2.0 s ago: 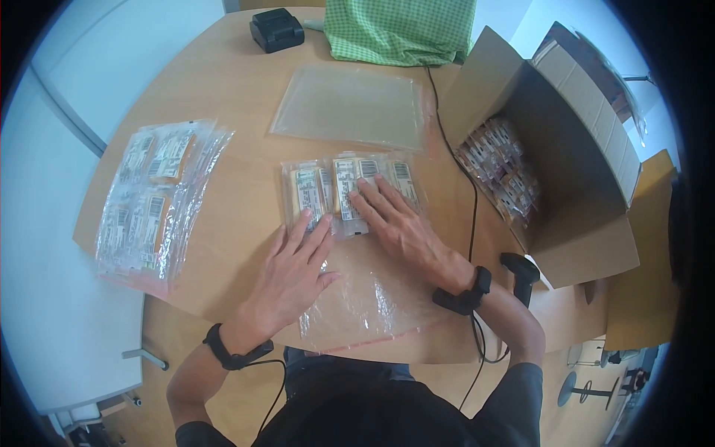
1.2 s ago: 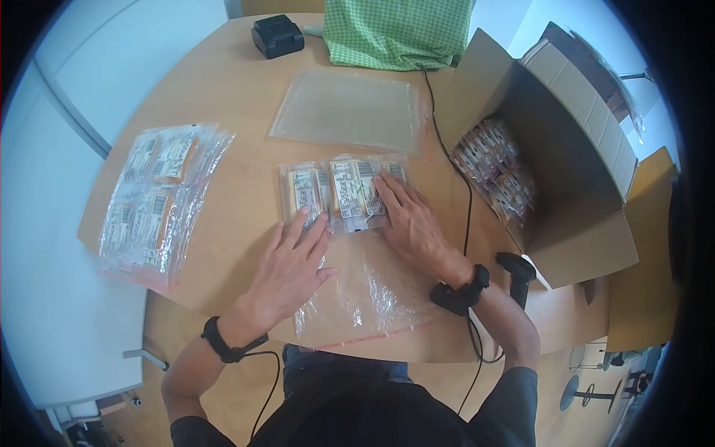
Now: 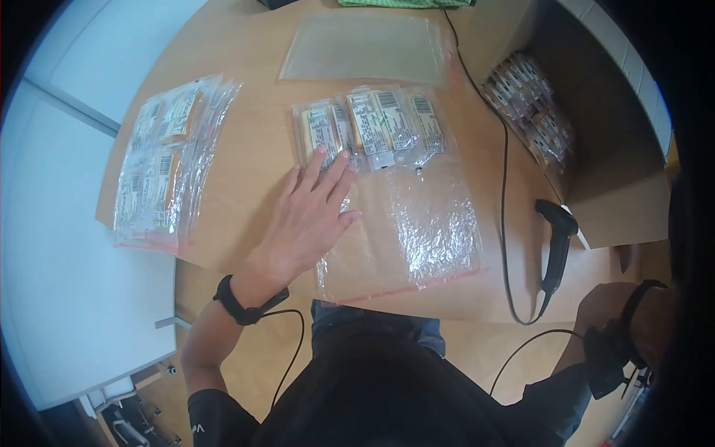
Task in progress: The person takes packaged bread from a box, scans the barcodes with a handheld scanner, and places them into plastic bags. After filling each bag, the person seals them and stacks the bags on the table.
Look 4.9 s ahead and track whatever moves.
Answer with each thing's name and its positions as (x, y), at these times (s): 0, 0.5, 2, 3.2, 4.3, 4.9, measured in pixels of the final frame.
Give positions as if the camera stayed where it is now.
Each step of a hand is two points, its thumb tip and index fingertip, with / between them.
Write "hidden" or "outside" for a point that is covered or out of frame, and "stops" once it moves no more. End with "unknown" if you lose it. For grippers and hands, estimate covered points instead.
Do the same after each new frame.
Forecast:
packaged bread slice: (378, 123) (378, 123) (377, 121) (380, 112) (340, 228) (338, 222)
left hand: (355, 213)/(348, 168) (353, 215)/(348, 168) (363, 171)/(355, 121) (363, 141)/(366, 99) (364, 298)/(360, 249) (374, 282)/(378, 234)

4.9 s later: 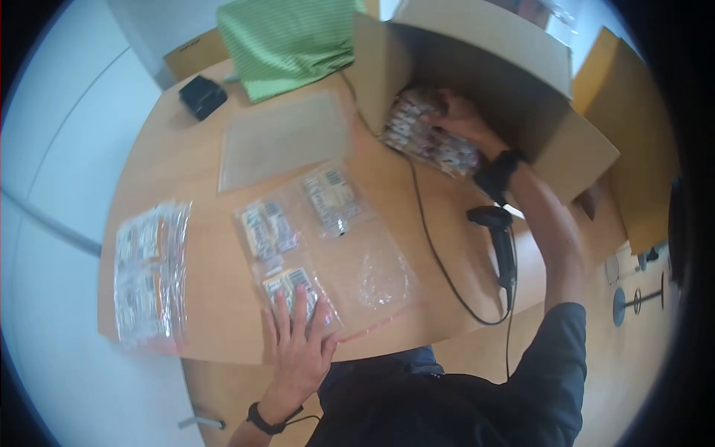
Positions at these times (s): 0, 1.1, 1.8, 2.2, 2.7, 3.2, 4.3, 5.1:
clear plastic bag with red strip: (324, 248) (324, 248) (324, 248) (324, 248) (316, 256) (317, 259) (320, 253) (341, 286)
packaged bread slice: (266, 228) (266, 228) (266, 228) (266, 228) (266, 228) (266, 228) (266, 228) (292, 256)
packaged bread slice: (332, 196) (332, 196) (332, 196) (332, 196) (332, 196) (332, 196) (332, 196) (358, 228)
packaged bread slice: (295, 296) (295, 296) (295, 296) (295, 296) (295, 296) (295, 296) (308, 299) (325, 334)
packaged bread slice: (430, 112) (410, 231) (350, 292) (498, 271) (373, 295) (352, 316) (359, 265) (367, 304)
black handheld barcode scanner: (498, 232) (490, 253) (504, 223) stops
left hand: (334, 338)/(321, 299) (402, 209)/(405, 205) (329, 282)/(347, 288) (354, 314)/(341, 299) (340, 314)/(341, 305) (340, 306)/(336, 302) (325, 348)/(315, 318) (328, 385)/(316, 358)
right hand: (430, 110)/(441, 88) (485, 276)/(506, 211) (505, 233)/(528, 201) (498, 288)/(506, 268) (412, 329)/(393, 324) (390, 356)/(376, 352) (408, 297)/(395, 280) (417, 341)/(422, 331)

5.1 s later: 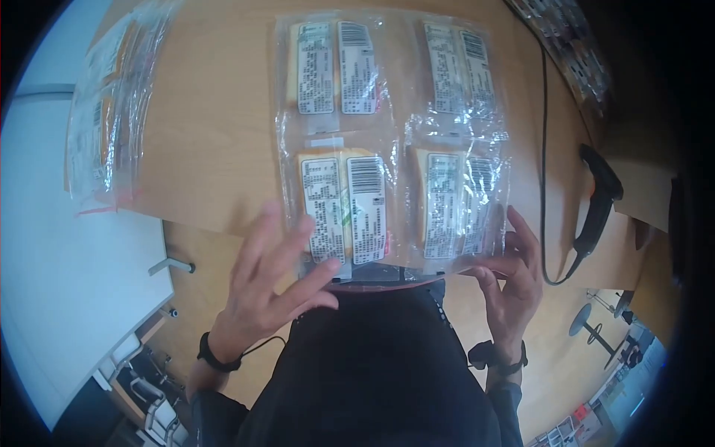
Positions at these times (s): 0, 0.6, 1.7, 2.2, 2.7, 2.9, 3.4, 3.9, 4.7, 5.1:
clear plastic bag with red strip: (393, 143) (392, 143) (396, 137) (395, 144) (391, 139) (391, 137) (386, 139) (397, 143) (388, 129) (371, 131)
packaged bread slice: (333, 67) (333, 64) (333, 64) (333, 64) (333, 64) (333, 64) (333, 64) (333, 64) (330, 52) (328, 48)
packaged bread slice: (341, 207) (344, 211) (417, 259) (386, 369) (396, 277) (350, 246) (331, 208) (343, 216) (328, 185) (296, 177)
packaged bread slice: (458, 205) (458, 206) (458, 206) (458, 206) (458, 206) (458, 206) (458, 206) (458, 206) (445, 201) (409, 214)
left hand: (328, 294)/(324, 255) (328, 287)/(338, 272) (323, 275)/(330, 248) (331, 260)/(333, 251) (301, 252)/(309, 241) (310, 265)/(322, 256) (316, 277)/(335, 260) (324, 306)/(308, 281) (283, 239)/(264, 239) (279, 228)/(318, 241)
right hand: (466, 270)/(478, 259) (464, 270)/(474, 260) (452, 299)/(460, 237) (440, 369)/(439, 373) (420, 314)/(409, 319) (380, 305)/(375, 295) (463, 277)/(452, 260) (484, 271)/(488, 259) (483, 262)/(490, 250) (459, 287)/(464, 266)

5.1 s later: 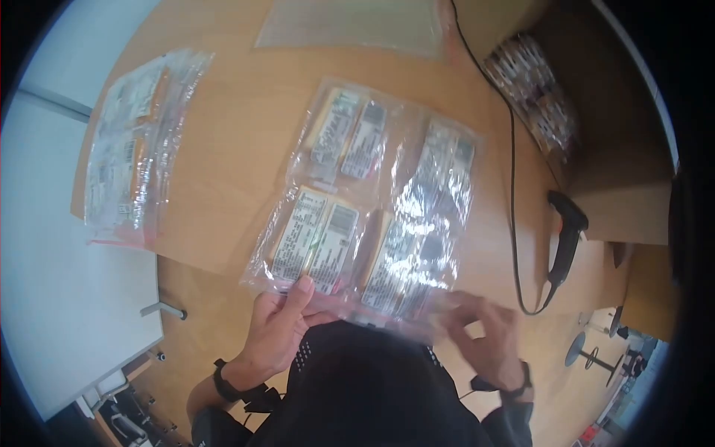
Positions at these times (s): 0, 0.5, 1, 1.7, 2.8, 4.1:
clear plastic bag with red strip: (374, 201) (357, 209) (112, 127) (130, 138) stops
packaged bread slice: (346, 134) (345, 129) (97, 83) (124, 96) stops
packaged bread slice: (445, 160) (430, 177) (141, 69) (156, 86) stops
packaged bread slice: (315, 237) (298, 221) (78, 173) (100, 167) stops
packaged bread slice: (406, 266) (372, 276) (124, 163) (129, 166) stops
clear plastic bag with red strip: (352, 25) (352, 25) (352, 25) (344, 4) (417, 150) (428, 178)
left hand: (303, 277)/(332, 289) (266, 271)/(288, 275) (71, 209)/(82, 205) (75, 226)/(75, 222) (388, 207)/(413, 165) (501, 116)/(506, 120)
right hand: (447, 320)/(449, 303) (462, 163)/(471, 151) (162, 35)/(165, 22) (370, 23)/(375, 5) (568, 386)/(571, 386) (583, 235)/(602, 232)

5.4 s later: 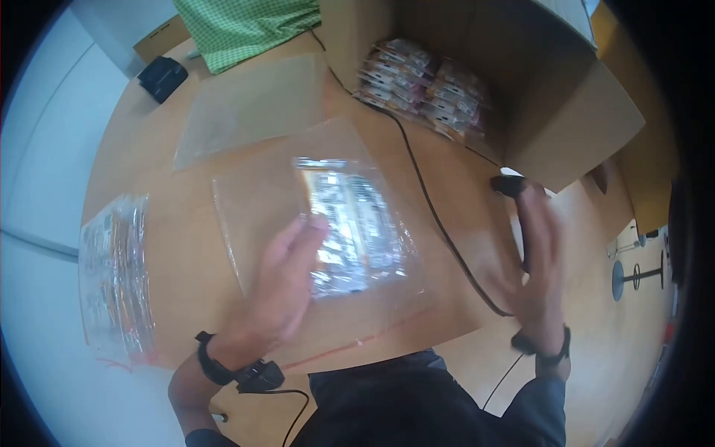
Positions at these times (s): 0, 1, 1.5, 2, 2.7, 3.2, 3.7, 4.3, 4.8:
black handheld barcode scanner: (514, 192) (514, 192) (514, 192) (514, 192) (514, 192) (514, 192) (514, 192) (479, 220) (493, 205)
clear plastic bag with red strip: (313, 240) (329, 254) (310, 251) (310, 248) (312, 243) (342, 263) stops
packaged bread slice: (349, 227) (331, 332) (293, 293) (273, 254) (261, 202) stops
packaged bread slice: hidden hidden hidden hidden hidden (457, 83) (415, 192) (391, 186) (379, 180)
left hand: (317, 215)/(339, 214) (334, 301)/(330, 291) (370, 389)/(357, 370) (380, 386)/(367, 359) (376, 384)/(364, 360) (386, 405)/(395, 371) (387, 185)/(403, 174) (373, 190)/(378, 163) (353, 178)/(357, 156)
right hand: (489, 260)/(523, 193) (370, 348)/(349, 333) (363, 362)/(329, 333) (335, 343)/(320, 317) (315, 359)/(295, 340) (483, 101)/(478, 85) (467, 291)/(483, 261) (481, 263)/(503, 184) (491, 238)/(518, 172)

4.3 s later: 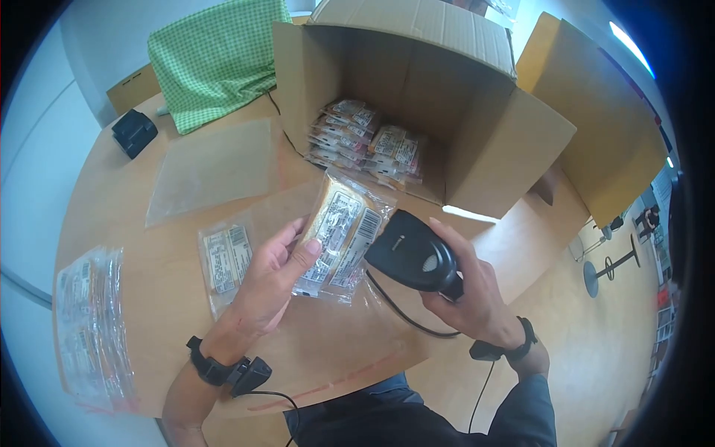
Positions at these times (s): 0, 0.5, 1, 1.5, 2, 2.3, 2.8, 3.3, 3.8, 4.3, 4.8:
black handheld barcode scanner: (416, 255) (429, 240) (465, 236) stops
clear plastic bag with red strip: (302, 302) (302, 302) (302, 302) (285, 297) (276, 300) (271, 299) (269, 299) (284, 297) (288, 294) (277, 300) (277, 300)
packaged bread slice: (341, 237) (329, 233) (359, 292) (424, 330) (310, 415) (293, 426) (319, 327) (297, 258) (288, 224) stops
packaged bread slice: hidden hidden hidden hidden hidden hidden hidden hidden hidden (391, 152) (348, 270)
left hand: (320, 240)/(325, 218) (303, 232)/(307, 214) (360, 313)/(347, 281) (311, 366)/(303, 349) (293, 351)/(288, 345) (292, 339)/(289, 336) (311, 375)/(298, 364) (339, 413)/(318, 379) (334, 414)/(319, 385) (343, 431)/(330, 394) (326, 265)/(347, 251)
right hand: (425, 290)/(431, 220) (432, 268)/(446, 208) (382, 340)/(374, 286) (433, 338)/(445, 309) (362, 413)/(341, 420) (351, 426)/(328, 425) (360, 387)/(343, 373) (318, 366)/(316, 332) (327, 377)/(316, 350) (398, 175)/(393, 145) (400, 335)/(393, 296)

